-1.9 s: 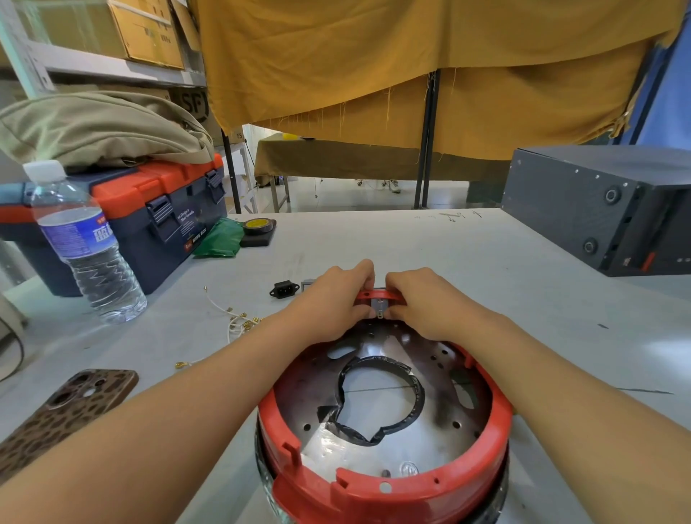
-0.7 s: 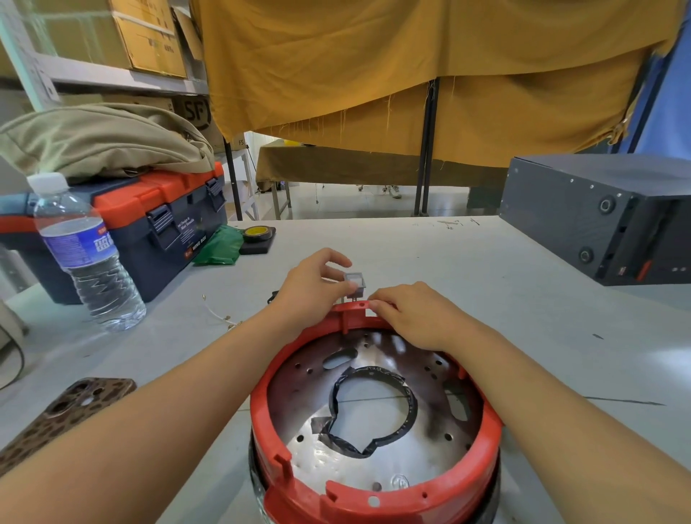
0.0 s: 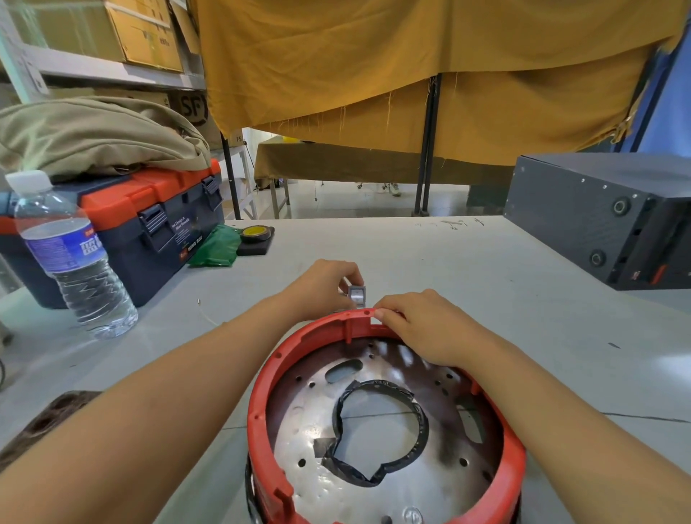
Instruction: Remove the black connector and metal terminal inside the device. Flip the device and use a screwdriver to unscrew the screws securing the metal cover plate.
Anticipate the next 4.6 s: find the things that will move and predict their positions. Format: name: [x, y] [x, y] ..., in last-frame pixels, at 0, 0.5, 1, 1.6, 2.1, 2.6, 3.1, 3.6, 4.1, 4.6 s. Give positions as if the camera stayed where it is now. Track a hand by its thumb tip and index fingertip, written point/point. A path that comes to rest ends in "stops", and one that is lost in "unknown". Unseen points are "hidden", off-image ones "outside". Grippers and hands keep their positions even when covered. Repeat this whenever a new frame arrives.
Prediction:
round red and black device with metal plate: [383, 432] [384, 433] [381, 433] [364, 386] [366, 325] [368, 311] [366, 368] [371, 382] [379, 390] [378, 398]
slim gray screwdriver: hidden hidden hidden [524, 376] [524, 376] [524, 376] [524, 376] [524, 376] [524, 376] [510, 345]
left hand: [355, 304]/[358, 288] [353, 302]/[359, 279] [342, 328]/[333, 329] [296, 284]/[304, 284] [276, 228]/[272, 221] [270, 269]/[247, 231] [262, 317]/[258, 322] [275, 335]/[278, 331] [276, 311]/[291, 315] [285, 317]/[309, 310]
right hand: [375, 305]/[372, 319] [374, 304]/[372, 319] [372, 304]/[398, 322] [406, 260]/[408, 281] [438, 215]/[440, 198] [412, 343]/[426, 222] [475, 293]/[470, 291] [466, 318]/[466, 303] [510, 321]/[487, 315] [511, 351]/[514, 351]

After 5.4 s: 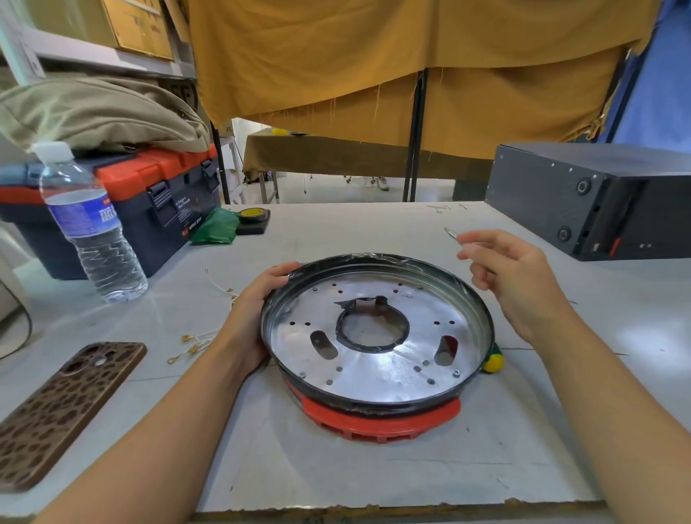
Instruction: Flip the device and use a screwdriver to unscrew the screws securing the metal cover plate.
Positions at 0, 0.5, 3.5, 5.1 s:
round red and black device with metal plate: [376, 339] [389, 355] [395, 366] [397, 366]
slim gray screwdriver: [462, 241] [381, 228] [319, 262] [314, 263]
small silver screw: [315, 288] [315, 288] [297, 296] [293, 295]
left hand: [289, 278]/[305, 265] [295, 282]/[298, 279] [300, 277]/[319, 271] [303, 277]/[316, 279]
right hand: [463, 249]/[457, 240] [363, 228]/[358, 242] [310, 262]/[313, 272] [297, 257]/[308, 272]

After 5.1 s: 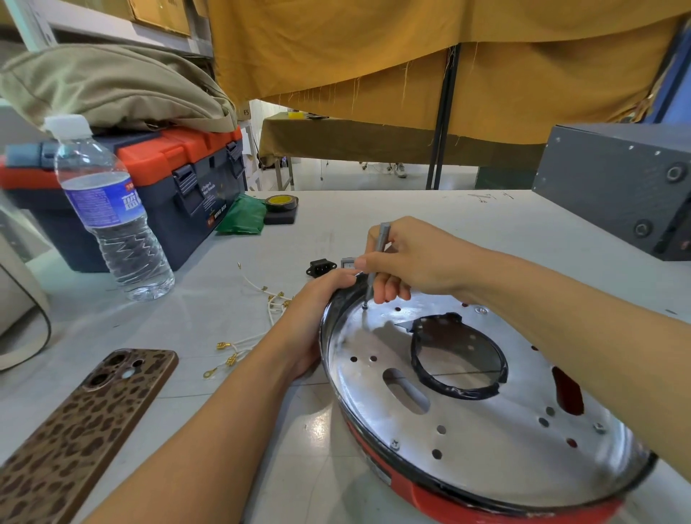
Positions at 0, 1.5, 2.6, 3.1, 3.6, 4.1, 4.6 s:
right hand: [353, 255]/[367, 273] [357, 263]/[377, 278] [359, 243]/[365, 279] [364, 253]/[369, 269] [354, 243]/[365, 268] [361, 238]/[372, 280] [372, 248]/[365, 283]

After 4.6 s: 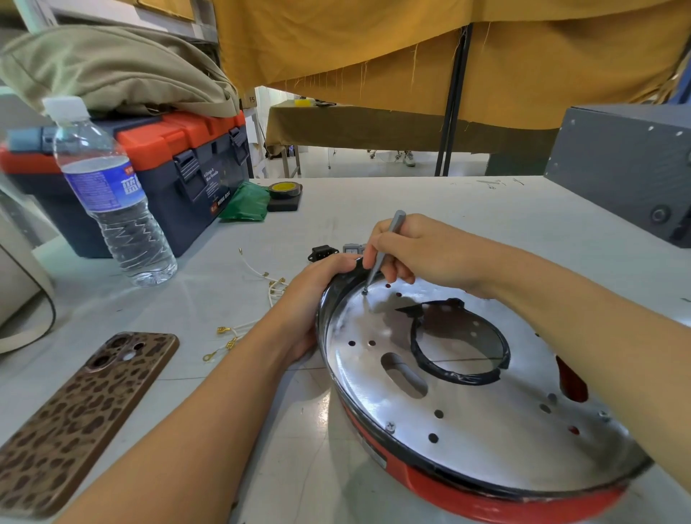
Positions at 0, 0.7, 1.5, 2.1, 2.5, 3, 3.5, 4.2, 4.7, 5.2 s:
left hand: [352, 262]/[375, 267] [353, 262]/[377, 265] [358, 262]/[383, 270] [354, 263]/[375, 269] [352, 261]/[377, 267] [349, 264]/[373, 267] [354, 262]/[379, 266] [351, 264]/[373, 263] [353, 282]/[375, 279] [357, 283]/[378, 277]
right hand: [372, 232]/[364, 268] [361, 225]/[359, 259] [359, 233]/[365, 254] [366, 241]/[371, 256] [356, 237]/[364, 260] [368, 238]/[372, 263] [366, 229]/[366, 263] [371, 239]/[373, 264] [368, 236]/[374, 269] [372, 244]/[374, 266]

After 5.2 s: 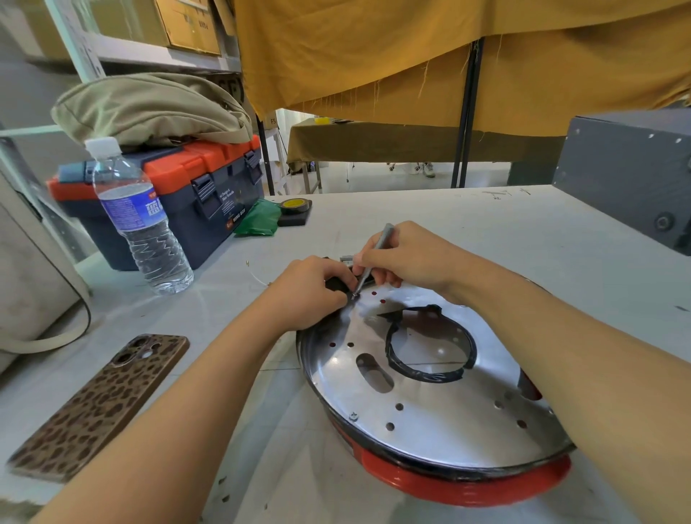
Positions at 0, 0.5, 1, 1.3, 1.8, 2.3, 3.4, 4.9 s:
round red and black device with metal plate: [439, 370] [439, 370] [440, 369] [440, 369] [440, 369] [440, 369] [447, 366] [457, 360]
slim gray screwdriver: [373, 258] [372, 258] [374, 249] [389, 222] [385, 262] [393, 296] [412, 264] [360, 296]
small silver screw: [354, 296] [353, 297] [355, 292] [354, 265] [308, 270] hidden hidden hidden
left hand: [344, 291]/[362, 285] [353, 290]/[361, 287] [357, 283]/[358, 284] [349, 263]/[350, 262] [311, 271]/[307, 267] [267, 345]/[281, 346] [324, 303]/[326, 290] [340, 290]/[350, 268]
right hand: [355, 255]/[357, 275] [360, 257]/[355, 274] [362, 247]/[357, 261] [370, 208]/[368, 229] [363, 257]/[359, 273] [368, 321]/[367, 311] [380, 266]/[360, 284] [341, 300]/[351, 310]

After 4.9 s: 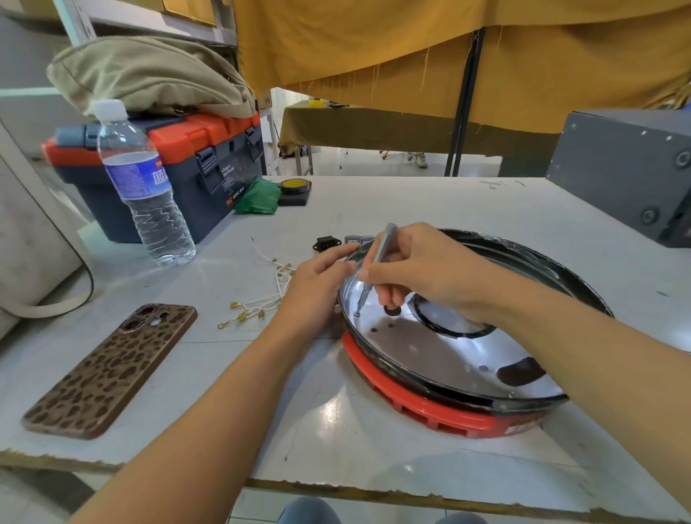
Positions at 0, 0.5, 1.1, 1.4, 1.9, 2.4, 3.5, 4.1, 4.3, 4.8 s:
slim gray screwdriver: [375, 268] [363, 265] [370, 267] [367, 266] [365, 265] stops
left hand: [351, 264]/[359, 244] [350, 254]/[365, 251] [353, 257]/[364, 243] [352, 258]/[369, 244] [350, 259]/[369, 247] [350, 263]/[367, 249] [351, 257]/[368, 246] [351, 258]/[373, 250] [349, 262]/[374, 254] [353, 255]/[375, 249]
right hand: [357, 271]/[365, 281] [341, 250]/[367, 277] [348, 253]/[350, 285] [349, 257]/[361, 285] [357, 259]/[360, 279] [348, 258]/[369, 285] [345, 265]/[357, 285] [346, 259]/[367, 287] [340, 262]/[366, 290] [340, 263]/[348, 290]

